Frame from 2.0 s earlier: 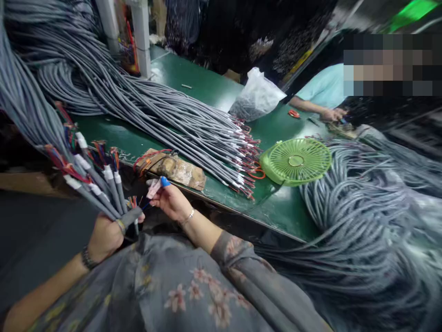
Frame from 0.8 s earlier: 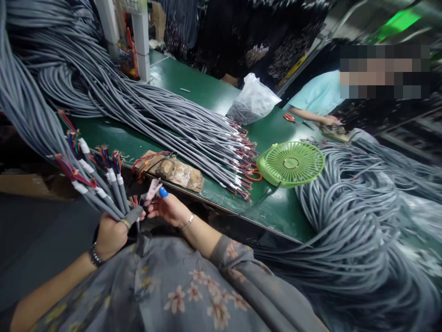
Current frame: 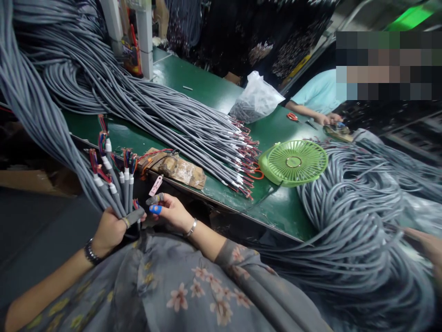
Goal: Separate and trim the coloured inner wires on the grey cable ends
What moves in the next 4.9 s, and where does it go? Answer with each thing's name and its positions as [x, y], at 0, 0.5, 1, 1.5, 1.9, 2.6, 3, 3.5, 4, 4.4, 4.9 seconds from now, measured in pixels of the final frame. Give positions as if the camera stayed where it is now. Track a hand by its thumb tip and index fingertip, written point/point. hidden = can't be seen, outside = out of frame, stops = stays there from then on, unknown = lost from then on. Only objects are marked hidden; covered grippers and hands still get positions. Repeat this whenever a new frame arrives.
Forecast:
bunch of grey cables with coloured wire ends: [117, 200] [108, 195] [116, 190] [112, 195] [108, 200] [123, 207] [96, 199] [117, 198] [113, 200] [128, 203] [131, 204]
left hand: [148, 212]/[138, 216] [144, 208]/[138, 211] [149, 200]/[140, 201] unknown
right hand: [144, 212]/[149, 208] [151, 181]/[154, 195] [156, 167]/[147, 184] [160, 169]/[153, 186] [152, 202]/[156, 210] [165, 213]/[160, 213] [138, 232]/[148, 230] [134, 238]/[139, 234] [144, 223]/[144, 219] [130, 217]/[146, 211] [131, 220]/[143, 217]

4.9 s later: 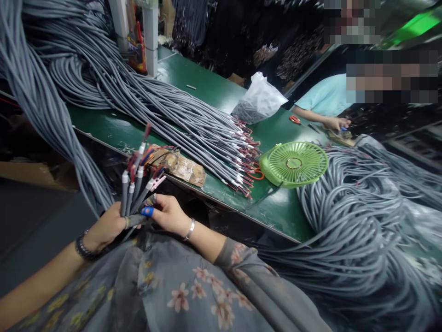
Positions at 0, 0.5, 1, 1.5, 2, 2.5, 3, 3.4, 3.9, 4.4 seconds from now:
bunch of grey cables with coloured wire ends: [131, 198] [124, 195] [107, 190] [125, 195] [122, 195] [127, 181] [136, 180] [123, 185] [130, 178] [126, 182]
left hand: [150, 218]/[137, 223] [150, 211]/[139, 218] [142, 202]/[133, 207] [149, 212]/[139, 218] [148, 209]/[139, 219] [154, 203]/[139, 210] [155, 204]/[145, 207] [152, 208]/[138, 215] [156, 200]/[141, 207] [151, 205]/[139, 213]
right hand: [131, 214]/[143, 212] [135, 205]/[150, 205] [135, 221]/[150, 215] [134, 208]/[143, 204] [149, 187]/[159, 194] [159, 163]/[150, 182] [156, 163]/[152, 181] [155, 165]/[152, 183] [152, 167]/[152, 182] [155, 164]/[151, 182]

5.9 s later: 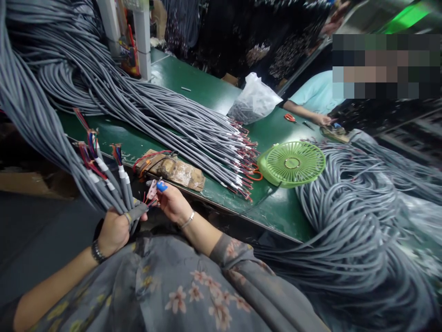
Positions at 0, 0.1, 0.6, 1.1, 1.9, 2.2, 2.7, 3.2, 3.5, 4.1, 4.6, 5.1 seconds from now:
bunch of grey cables with coloured wire ends: [115, 196] [115, 196] [119, 197] [136, 206] [128, 209] [112, 205] [108, 203] [115, 204] [112, 204] [126, 207] [112, 203] [120, 192]
left hand: [148, 206]/[141, 213] [148, 206]/[141, 213] [147, 208]/[141, 217] [148, 225]/[143, 229] [151, 228]/[136, 224] [144, 216]/[139, 220] [144, 212]/[138, 216] [147, 219]/[140, 221] [144, 216]/[139, 219] [150, 224]/[138, 230] [145, 214]/[138, 216] [152, 216]/[140, 214]
right hand: [150, 178]/[150, 190] [151, 177]/[149, 190] [151, 173]/[147, 192] [135, 221]/[144, 216] [131, 218]/[144, 214] [129, 210]/[145, 211] [129, 211]/[143, 209] [131, 208]/[143, 210] [135, 200]/[144, 210] [128, 217]/[143, 213] [132, 208]/[146, 210] [156, 178]/[154, 196]

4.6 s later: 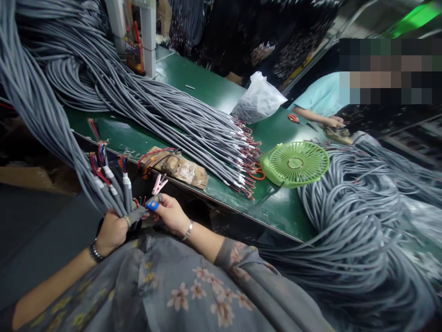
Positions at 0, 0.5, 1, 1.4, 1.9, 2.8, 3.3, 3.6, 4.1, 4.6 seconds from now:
bunch of grey cables with coloured wire ends: [117, 198] [126, 187] [131, 183] [125, 190] [122, 187] [112, 195] [136, 199] [124, 199] [118, 190] [129, 184]
left hand: [149, 210]/[142, 212] [157, 211]/[145, 210] [159, 207]/[149, 208] [156, 212]/[145, 210] [157, 204]/[147, 203] [151, 205]/[143, 205] [153, 222]/[147, 223] [151, 213]/[146, 216] [151, 212]/[143, 209] [157, 207]/[151, 208]
right hand: [137, 203]/[150, 206] [160, 175]/[157, 193] [155, 166]/[152, 183] [157, 166]/[151, 184] [153, 169]/[148, 182] [145, 192]/[152, 201] [136, 218]/[147, 211] [137, 208]/[152, 207] [158, 178]/[156, 194] [159, 167]/[153, 187]

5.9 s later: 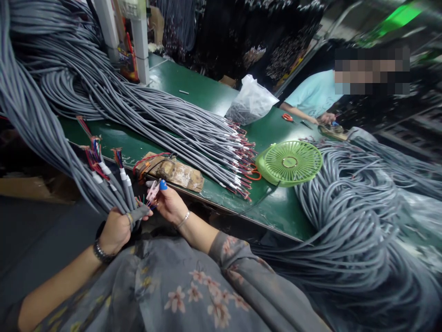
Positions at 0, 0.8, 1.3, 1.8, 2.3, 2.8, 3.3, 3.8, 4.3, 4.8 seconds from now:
bunch of grey cables with coloured wire ends: [117, 196] [120, 204] [114, 200] [120, 202] [114, 194] [124, 194] [120, 203] [108, 203] [109, 196] [112, 195]
left hand: [151, 208]/[143, 207] [152, 217]/[144, 220] [148, 214]/[143, 215] [150, 216]/[145, 216] [151, 210]/[142, 210] [155, 208]/[146, 210] [150, 216]/[144, 219] [147, 212]/[140, 215] [147, 208]/[140, 207] [149, 208]/[142, 208]
right hand: [154, 172]/[148, 187] [139, 211]/[148, 210] [150, 199]/[154, 206] [139, 206]/[148, 208] [149, 178]/[152, 195] [154, 168]/[148, 189] [139, 216]/[150, 212] [144, 201]/[151, 208] [154, 179]/[153, 195] [154, 171]/[148, 191]

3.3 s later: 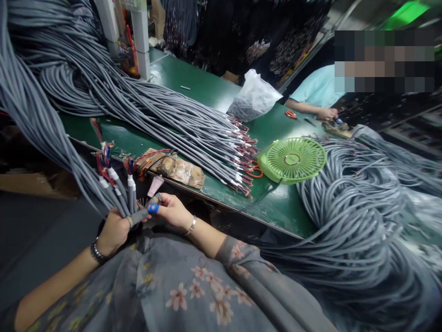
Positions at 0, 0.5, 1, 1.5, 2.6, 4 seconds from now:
bunch of grey cables with coloured wire ends: [121, 199] [109, 198] [110, 191] [113, 191] [103, 191] [128, 201]
left hand: [150, 212]/[145, 215] [148, 208]/[141, 211] [148, 204]/[141, 203] [150, 204]/[143, 204] [142, 202]/[132, 202] [151, 217]/[143, 218]
right hand: [140, 212]/[151, 208] [145, 197]/[152, 204] [155, 175]/[154, 191] [155, 167]/[149, 187] [153, 172]/[155, 190] [133, 210]/[148, 209]

